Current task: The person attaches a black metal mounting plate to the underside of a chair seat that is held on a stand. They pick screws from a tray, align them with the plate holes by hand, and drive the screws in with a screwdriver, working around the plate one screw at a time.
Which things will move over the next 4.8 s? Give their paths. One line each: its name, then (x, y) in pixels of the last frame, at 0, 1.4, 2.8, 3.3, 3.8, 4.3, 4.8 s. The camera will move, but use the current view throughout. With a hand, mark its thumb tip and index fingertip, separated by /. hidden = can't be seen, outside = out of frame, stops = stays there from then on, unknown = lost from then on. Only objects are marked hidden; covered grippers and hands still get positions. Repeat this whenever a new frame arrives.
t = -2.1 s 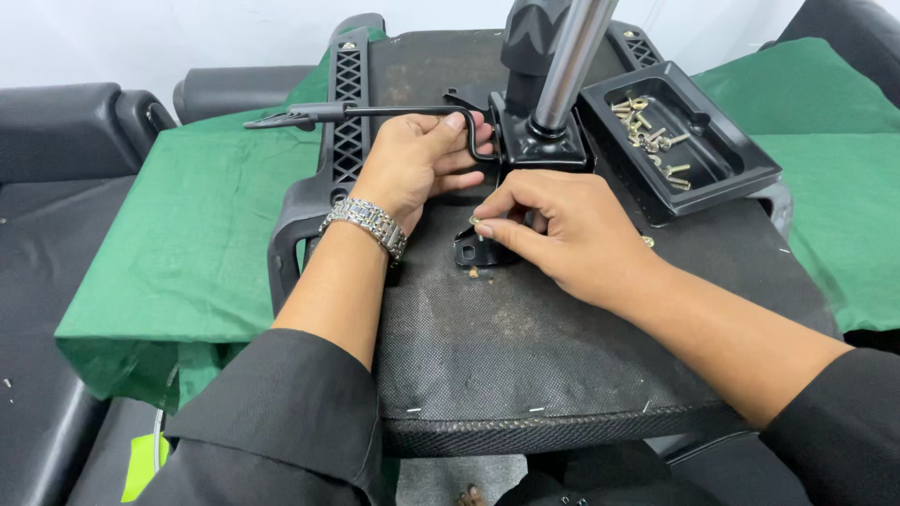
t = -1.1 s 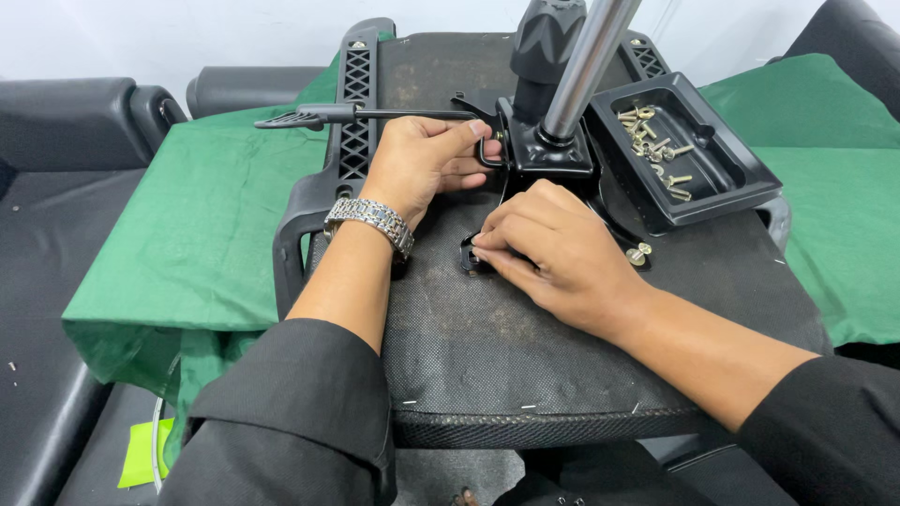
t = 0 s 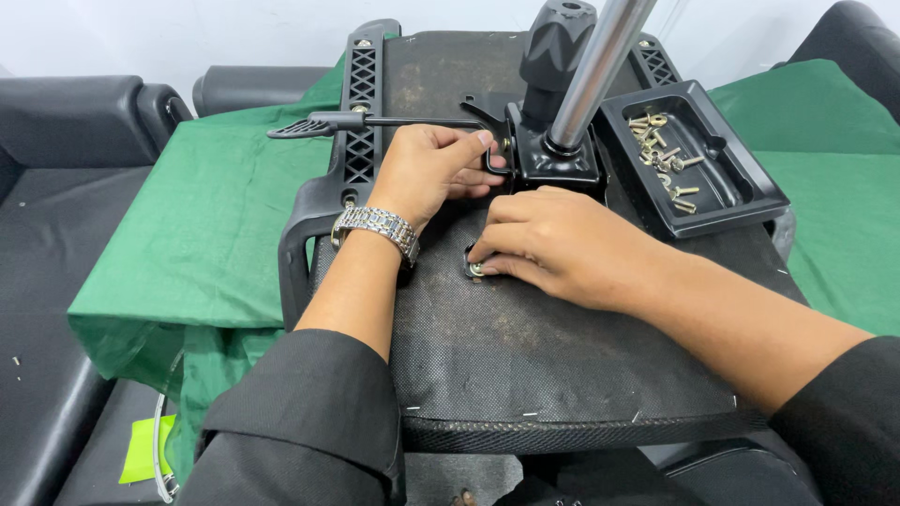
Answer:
right hand: (485, 275)/(482, 260) (480, 276)/(483, 265) (481, 276)/(493, 264) (480, 272)/(500, 267) (472, 268)/(488, 261) (482, 280)/(480, 271) (469, 278)/(498, 266)

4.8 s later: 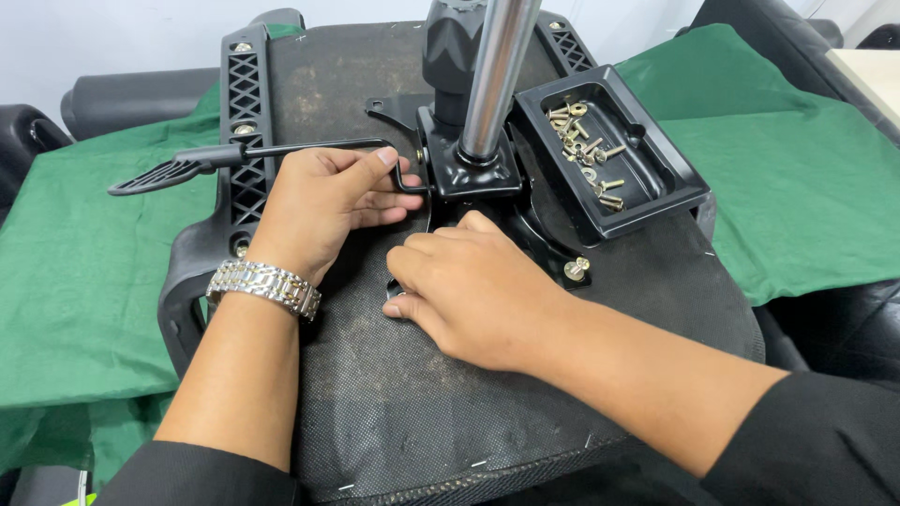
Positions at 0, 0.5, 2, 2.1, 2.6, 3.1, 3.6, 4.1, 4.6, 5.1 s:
brass screw with washer: hidden (400, 305) (400, 305) (401, 305) (405, 305) (419, 314) stops
black metal mounting plate with lever and gas cylinder: (474, 173) (474, 173) (472, 174) (472, 173) (474, 172) (473, 170) (479, 164) (488, 192) stops
left hand: (386, 152)/(404, 168) (387, 153)/(405, 171) (383, 149)/(400, 168) (382, 150)/(398, 169) (383, 147)/(399, 166) (384, 143)/(389, 169) (404, 141)/(393, 173) (422, 188)/(390, 190) (622, 291)/(601, 288) (576, 258)/(557, 243)
right hand: (388, 319)/(420, 299) (407, 312)/(421, 303) (403, 307)/(410, 299) (403, 308)/(410, 302) (410, 306)/(414, 298) (541, 277)/(524, 249) (716, 227)/(705, 205) (660, 273)/(649, 259) (614, 283)/(617, 270) (607, 277)/(604, 257)

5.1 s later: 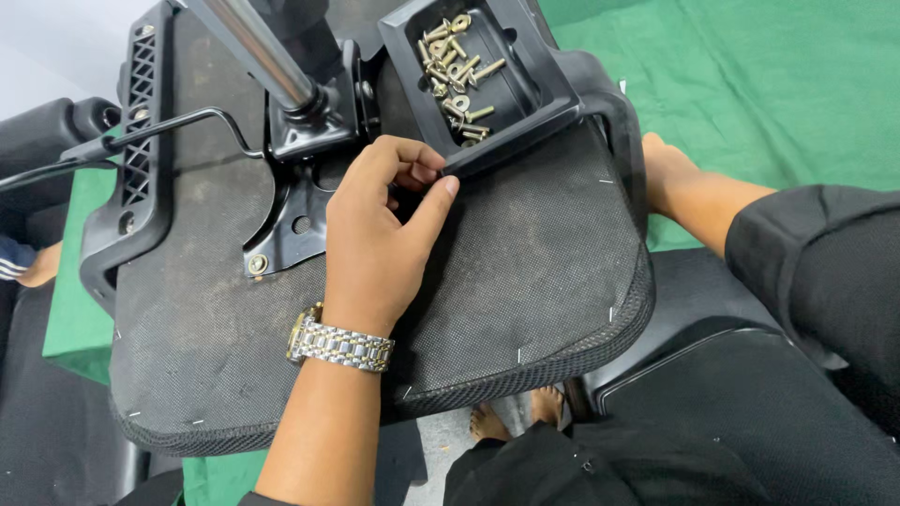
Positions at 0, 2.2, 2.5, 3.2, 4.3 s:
left hand: (453, 180)/(430, 167) (472, 198)/(469, 176) (472, 202)/(469, 178) (479, 213)/(469, 193) (488, 207)/(484, 192)
right hand: (603, 186)/(603, 163) (430, 2)/outside (434, 7)/(464, 1) (440, 63)/(473, 10) (414, 3)/outside

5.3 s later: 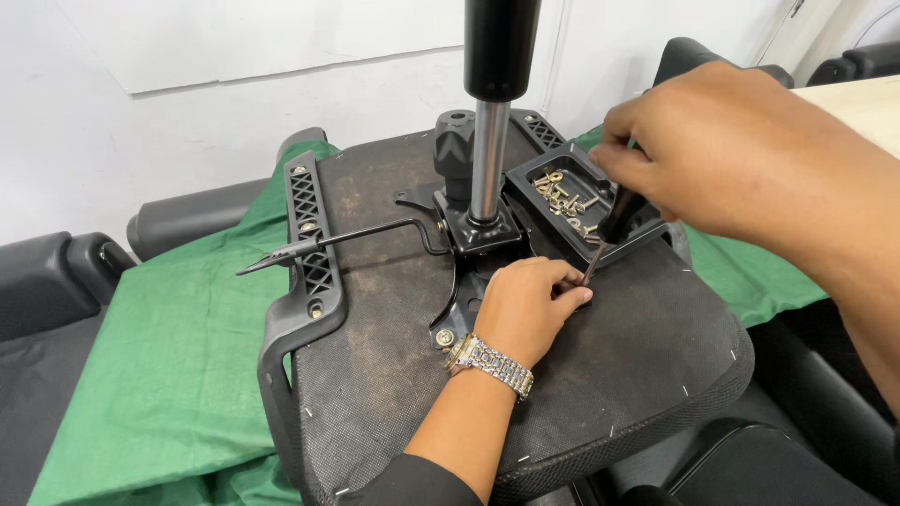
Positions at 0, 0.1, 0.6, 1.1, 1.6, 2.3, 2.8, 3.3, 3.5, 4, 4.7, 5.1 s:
brass screw with washer: (584, 285) (581, 287) (580, 293) (582, 292) (582, 293) (580, 290) (567, 293) stops
black-handled screwdriver: (617, 221) (616, 211) (634, 215) (631, 214) (617, 214) (620, 211) hidden hidden hidden hidden (483, 231) (452, 256)
black metal mounting plate with lever and gas cylinder: (482, 235) (482, 235) (482, 235) (482, 235) (482, 235) (482, 235) (482, 235) (476, 240) (476, 240) (473, 234) (465, 305) (465, 305)
left hand: (588, 295)/(578, 284) (588, 296)/(577, 285) (585, 302)/(576, 277) (589, 300)/(572, 288) (593, 302)/(573, 294) (595, 300)/(572, 283) (480, 326)/(438, 293) (460, 294)/(440, 311) (461, 297)/(441, 315) (458, 284)/(438, 302) (437, 331)/(436, 319) (440, 335)/(430, 315)
right hand: (621, 175)/(630, 171) (620, 198)/(600, 174) (629, 170)/(621, 140) (624, 174)/(610, 138) (605, 165)/(596, 139) (614, 176)/(611, 140) (558, 257)/(556, 233) (515, 260)/(544, 265) (517, 261)/(544, 269) (516, 254)/(539, 253) (488, 131)/(476, 143) (448, 181)/(422, 175)

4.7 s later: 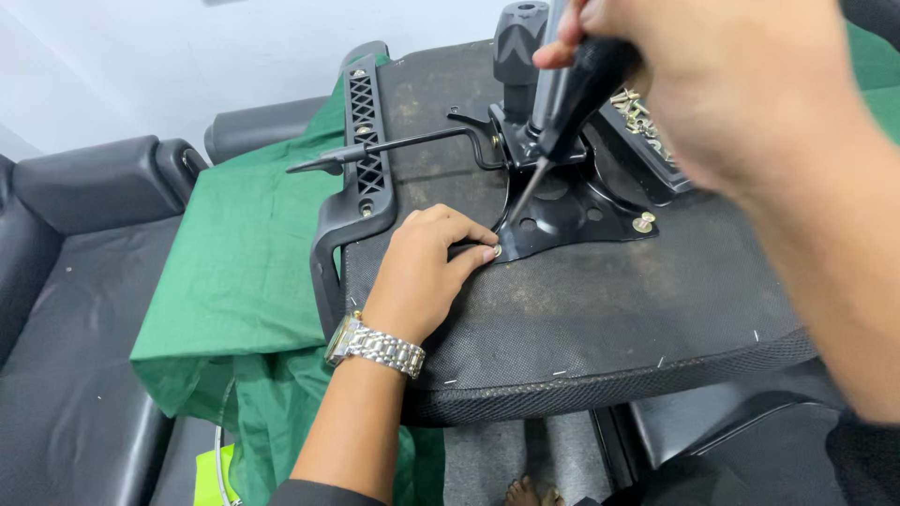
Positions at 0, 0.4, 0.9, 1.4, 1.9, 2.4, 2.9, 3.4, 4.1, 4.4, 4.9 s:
brass screw with washer: (496, 250) (494, 253) (492, 255) (486, 256) (487, 244) (486, 251) (480, 250) (482, 248) (487, 245) (485, 245) (478, 247)
black-handled screwdriver: (564, 126) (526, 151) (495, 159) (479, 194) (487, 179) (486, 170) (475, 170) (473, 156) (500, 154) (493, 166) (467, 160)
left hand: (490, 252)/(491, 240) (492, 256)/(485, 234) (492, 253)/(490, 239) (491, 255)/(485, 245) (500, 258)/(493, 244) (508, 268)/(494, 226) (509, 264)/(494, 225) (510, 265)/(496, 232) (507, 253)/(499, 246) stops
right hand: outside/(575, 10) (534, 59)/(507, 45) (455, 86)/(447, 98) (451, 156)/(437, 167) (436, 127)/(468, 109) (429, 132)/(428, 94) (443, 146)/(434, 103) (445, 167)/(435, 143) (477, 134)/(489, 117) (471, 145)/(459, 121) (415, 143)/(424, 134)

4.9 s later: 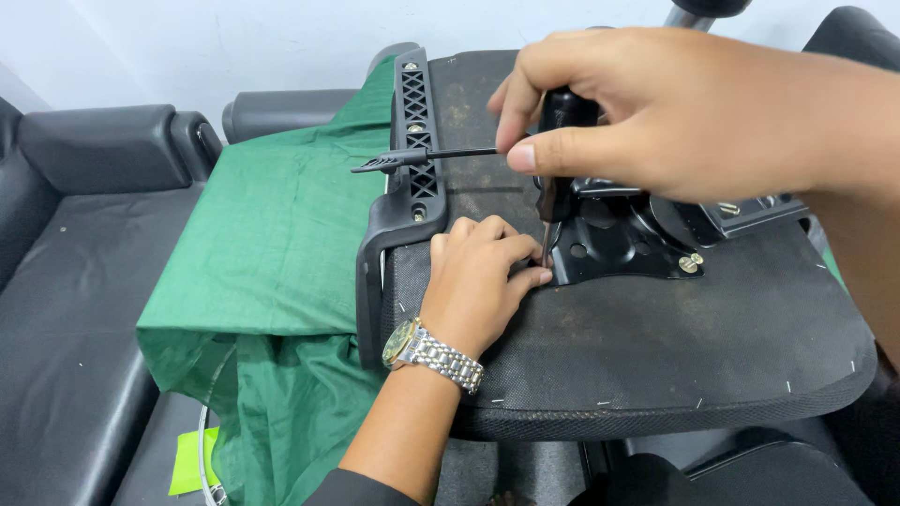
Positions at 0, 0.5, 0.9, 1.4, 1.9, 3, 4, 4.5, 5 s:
black-handled screwdriver: (557, 183) (547, 185) (557, 170) (565, 155) (574, 164) (527, 201) (565, 193) (551, 189) (521, 189)
left hand: (548, 277)/(540, 262) (550, 274)/(539, 262) (552, 271)/(540, 260) (553, 270)/(541, 266) (551, 282)/(540, 266) (547, 281)/(533, 269) (540, 281)/(530, 271) (536, 286)/(524, 276) (536, 282)/(517, 272)
right hand: (511, 159)/(510, 149) (488, 40)/(531, 130) (487, 74)/(548, 142) (517, 44)/(497, 91) (565, 12)/(523, 27) (442, 37)/(407, 69) (486, 118)/(434, 143) (478, 109)/(420, 115) (439, 91)/(398, 100)

